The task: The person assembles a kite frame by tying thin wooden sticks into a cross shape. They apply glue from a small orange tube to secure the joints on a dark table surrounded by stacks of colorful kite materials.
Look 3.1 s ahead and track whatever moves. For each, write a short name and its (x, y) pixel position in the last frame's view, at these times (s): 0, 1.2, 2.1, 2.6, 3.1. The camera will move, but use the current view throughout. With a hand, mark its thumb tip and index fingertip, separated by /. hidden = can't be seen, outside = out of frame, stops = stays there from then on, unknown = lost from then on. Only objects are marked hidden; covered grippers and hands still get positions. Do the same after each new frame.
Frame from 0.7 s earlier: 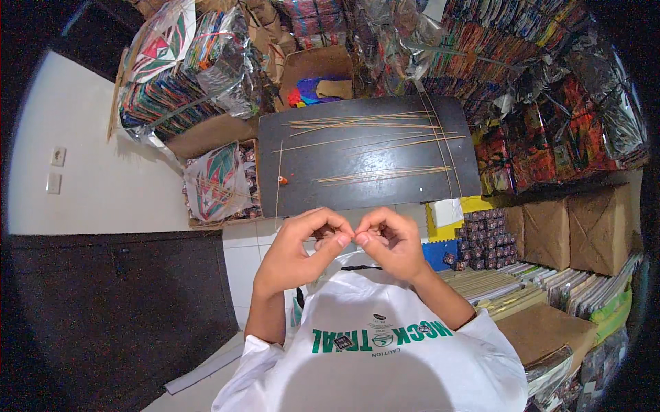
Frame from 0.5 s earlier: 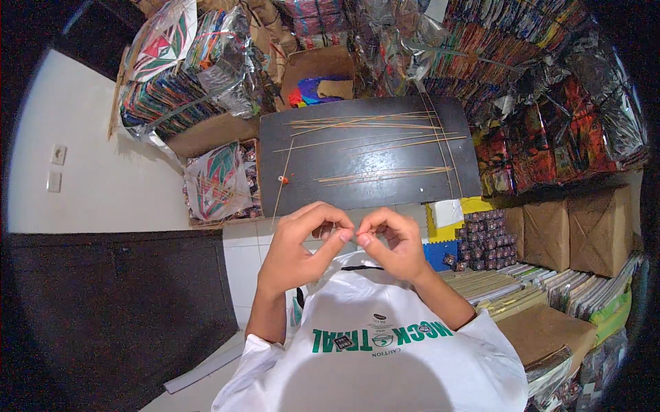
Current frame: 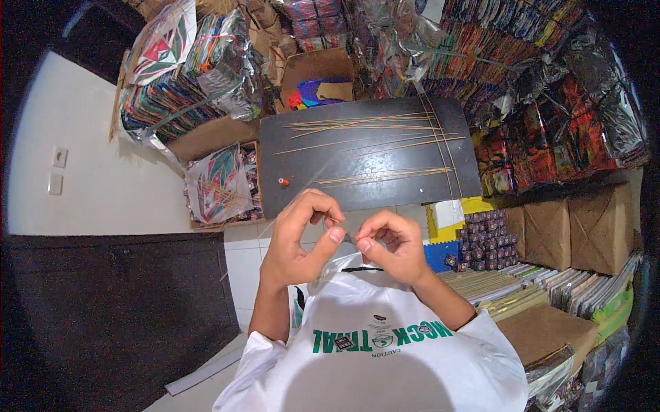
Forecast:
cross-shaped wooden stick kite frame: (303, 188) (304, 193) (285, 190) (278, 189) (269, 186)
left hand: (341, 230)/(337, 218) (346, 235)/(344, 229) (352, 242)/(349, 236) (346, 244)/(346, 236) (345, 240)/(344, 230)
right hand: (358, 245)/(360, 238) (362, 236)/(359, 222) (367, 234)/(368, 230) (372, 225)/(370, 226) (359, 236)/(358, 225)

